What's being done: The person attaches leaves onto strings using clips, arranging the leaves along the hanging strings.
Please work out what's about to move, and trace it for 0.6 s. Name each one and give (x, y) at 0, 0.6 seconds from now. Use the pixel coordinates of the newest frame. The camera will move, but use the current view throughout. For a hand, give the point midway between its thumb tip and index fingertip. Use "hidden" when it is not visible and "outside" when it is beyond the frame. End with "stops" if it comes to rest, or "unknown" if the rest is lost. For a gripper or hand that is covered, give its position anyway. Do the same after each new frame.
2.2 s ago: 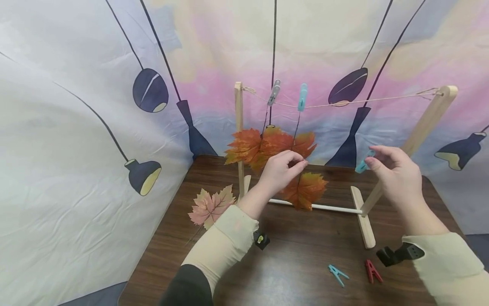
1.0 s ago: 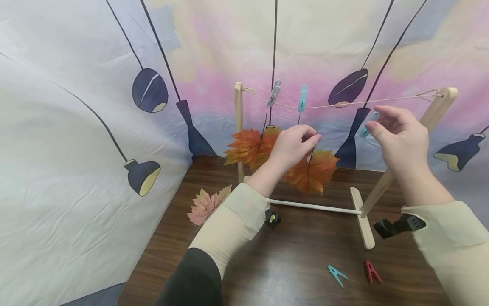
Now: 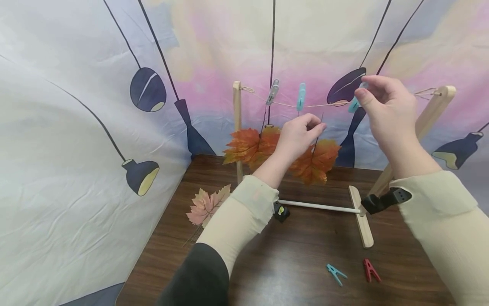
turquoise clothespin: (356, 100) (347, 89)
right hand: (355, 82) (344, 69)

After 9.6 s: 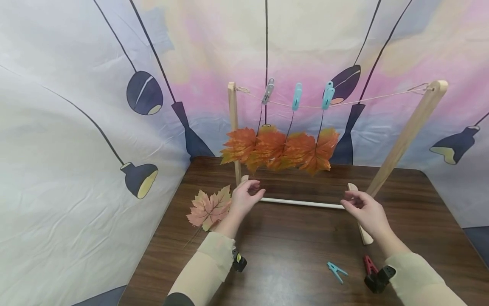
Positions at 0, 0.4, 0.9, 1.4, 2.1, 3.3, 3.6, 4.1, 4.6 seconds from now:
left hand: (256, 187) (252, 193) (244, 199) (233, 205) (214, 212) (194, 228) (192, 231) (188, 236) (188, 236)
right hand: (339, 198) (338, 205) (337, 223) (334, 234) (334, 248) (332, 265) (333, 268) (335, 275) (332, 275)

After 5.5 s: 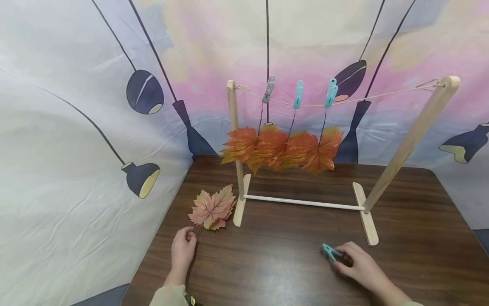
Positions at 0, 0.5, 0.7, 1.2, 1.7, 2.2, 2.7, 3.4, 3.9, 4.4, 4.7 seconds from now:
orange maple leaf: (212, 207) (213, 204) (214, 203) (214, 202) (217, 203) (219, 205) (220, 206) (238, 206) (251, 205) (260, 202) (262, 202)
turquoise clothespin: (330, 252) (345, 248) (344, 249) (335, 248) (331, 245) (327, 245) (321, 245) (320, 241) (330, 240) (333, 236) (334, 234)
red clothespin: hidden hidden hidden (349, 255) (345, 253) (341, 252) (336, 252) (334, 250) (350, 259) stops
left hand: (186, 233) (186, 223) (186, 219) (186, 209) (186, 199) (191, 193) (195, 191) (218, 187) (235, 182) (244, 177) (248, 176)
right hand: (329, 259) (343, 256) (343, 258) (333, 256) (329, 254) (325, 253) (319, 252) (318, 249) (327, 247) (332, 242) (334, 238)

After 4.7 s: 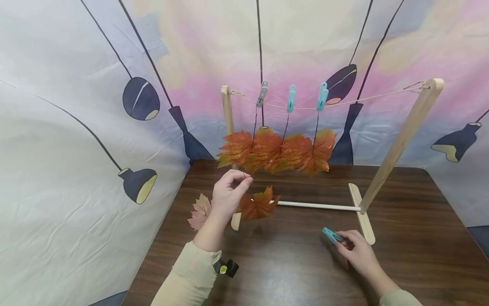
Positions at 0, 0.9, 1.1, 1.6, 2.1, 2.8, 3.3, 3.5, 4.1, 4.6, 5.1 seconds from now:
orange maple leaf: (258, 204) (261, 204) (261, 204) (262, 205) (263, 201) (270, 197) (272, 195) (273, 192) (282, 190) (290, 185) (302, 181)
turquoise clothespin: (332, 235) (333, 230) (336, 226) (344, 216) (350, 206) (356, 196) (360, 187) (362, 184) (364, 173) (369, 165) (374, 151)
left hand: (244, 180) (249, 179) (249, 179) (252, 179) (256, 173) (265, 167) (271, 165) (274, 163) (287, 156) (293, 149) (308, 142)
right hand: (331, 239) (336, 230) (338, 226) (344, 212) (349, 200) (357, 185) (362, 176) (363, 173) (365, 161) (369, 153) (376, 135)

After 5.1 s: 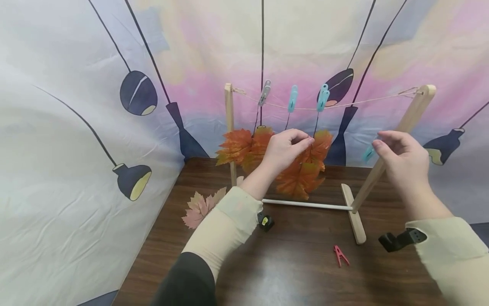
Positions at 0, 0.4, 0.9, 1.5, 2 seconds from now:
orange maple leaf: (300, 179) (309, 176) (325, 173) (332, 163) (333, 158)
turquoise clothespin: (370, 152) (372, 137) (372, 124) (372, 100) (365, 91)
left hand: (307, 141) (321, 138) (338, 133) (345, 125) (346, 117)
right hand: (372, 136) (373, 121) (373, 105) (373, 79) (366, 69)

